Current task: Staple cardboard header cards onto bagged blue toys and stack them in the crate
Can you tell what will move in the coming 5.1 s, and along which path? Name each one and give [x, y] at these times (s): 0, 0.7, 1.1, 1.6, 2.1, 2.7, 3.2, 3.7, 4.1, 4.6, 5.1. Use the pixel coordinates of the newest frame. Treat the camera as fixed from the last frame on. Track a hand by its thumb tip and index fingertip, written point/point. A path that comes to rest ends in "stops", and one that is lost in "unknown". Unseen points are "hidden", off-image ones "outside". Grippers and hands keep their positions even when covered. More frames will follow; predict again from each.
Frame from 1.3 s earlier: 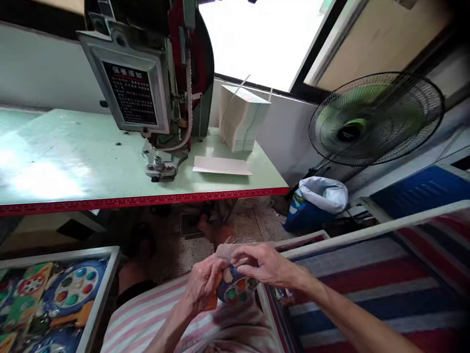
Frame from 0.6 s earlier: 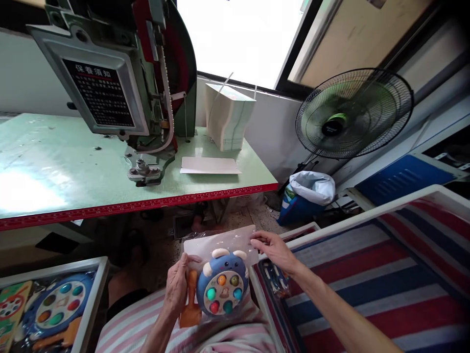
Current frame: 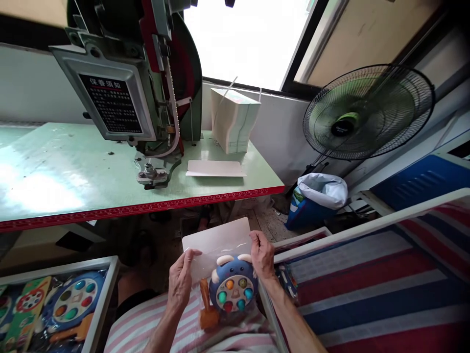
bagged blue toy with orange mallet: [233, 285] [232, 282] [235, 281] [232, 281] [232, 279] [234, 279] [234, 278] [235, 277] [210, 242] [180, 224] [179, 208]
printed header card with white back: [217, 242] [216, 236] [223, 234] [225, 230] [221, 227] [224, 229] [225, 238] [227, 235] [205, 219] [174, 181] [170, 165]
left hand: [192, 250]/[200, 256] [194, 245]/[198, 241] [196, 240]/[187, 221] [193, 238]/[198, 235] [193, 236]/[196, 234] [196, 238]/[197, 231] [196, 240]/[199, 239] [200, 244]/[201, 234] [171, 229]/[174, 217] [131, 187]/[120, 190] [130, 161]/[120, 163]
right hand: [253, 233]/[249, 236] [252, 229]/[249, 237] [255, 231]/[253, 238] [255, 232]/[256, 238] [255, 229]/[257, 236] [257, 232]/[258, 219] [261, 234]/[256, 236] [257, 235]/[261, 232] [240, 214]/[247, 213] [209, 178]/[220, 178] [199, 160]/[210, 162]

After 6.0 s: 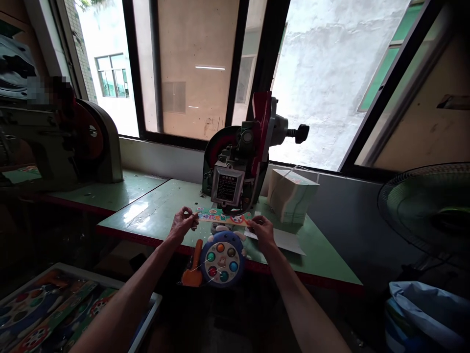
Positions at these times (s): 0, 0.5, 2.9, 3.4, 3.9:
bagged blue toy with orange mallet: [222, 260] [223, 260] outside outside outside
printed header card with white back: [222, 218] [220, 218] [101, 343] outside outside
left hand: [201, 212]/[192, 214] [201, 217]/[199, 219] outside unknown
right hand: [248, 218]/[254, 222] [244, 216]/[251, 218] outside [154, 253]/[151, 236] [152, 255]/[150, 236]

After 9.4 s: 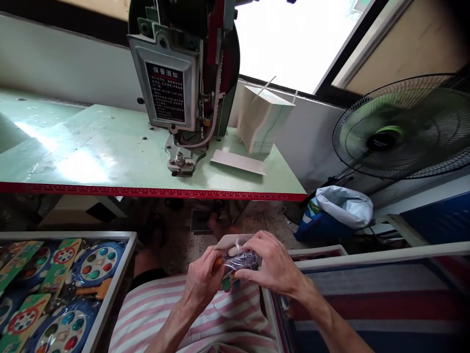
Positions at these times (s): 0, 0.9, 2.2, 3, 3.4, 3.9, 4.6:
printed header card with white back: [231, 242] [230, 244] [233, 235] [235, 232] [234, 226] [236, 221] [241, 220]
left hand: [224, 260]/[225, 259] [228, 266]/[231, 256] [204, 241]/[211, 250] [209, 232]/[215, 235] [209, 229]/[214, 232] [211, 229]/[211, 218] [212, 225]/[213, 227]
right hand: [238, 270]/[244, 256] [238, 245]/[238, 233] [268, 236]/[264, 233] [266, 228]/[260, 231] [269, 229]/[264, 231] [271, 228]/[266, 232] [273, 229]/[271, 234]

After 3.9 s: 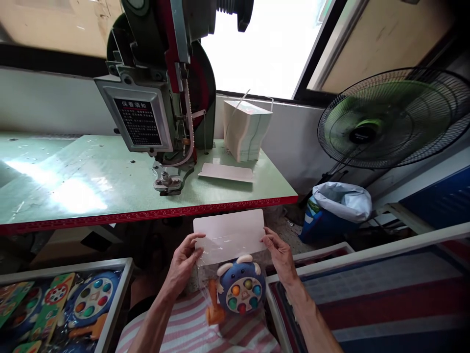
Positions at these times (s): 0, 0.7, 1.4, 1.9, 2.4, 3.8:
bagged blue toy with orange mallet: [241, 287] [241, 286] [241, 284] [242, 286] [242, 285] [204, 247]
printed header card with white back: [229, 235] [234, 233] [233, 231] [234, 236] [236, 245] [201, 204]
left hand: [203, 248]/[203, 235] [204, 243]/[207, 244] [207, 241]/[207, 242] [207, 243]/[204, 233] [207, 245]/[209, 245] [163, 210]/[164, 207]
right hand: [265, 238]/[262, 243] [267, 239]/[267, 244] [268, 236]/[271, 240] [269, 240]/[268, 227] [273, 243]/[266, 246] [237, 202]/[245, 203]

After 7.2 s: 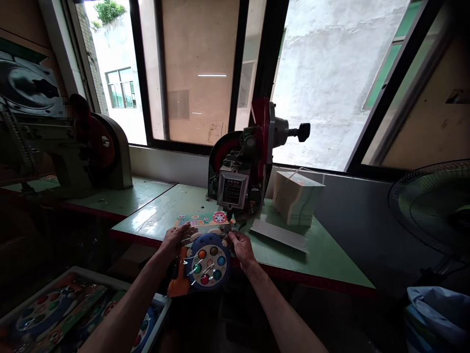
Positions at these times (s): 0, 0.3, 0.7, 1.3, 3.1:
bagged blue toy with orange mallet: [208, 261] [208, 267] [206, 310] outside hidden
printed header card with white back: [205, 220] [204, 222] [201, 249] [170, 315] hidden
left hand: [194, 223]/[192, 229] [192, 227]/[193, 233] [191, 271]/[192, 275] [153, 348]/outside unknown
right hand: [227, 230]/[224, 238] [227, 231]/[223, 239] [222, 253]/[219, 262] [190, 315]/[194, 333] outside

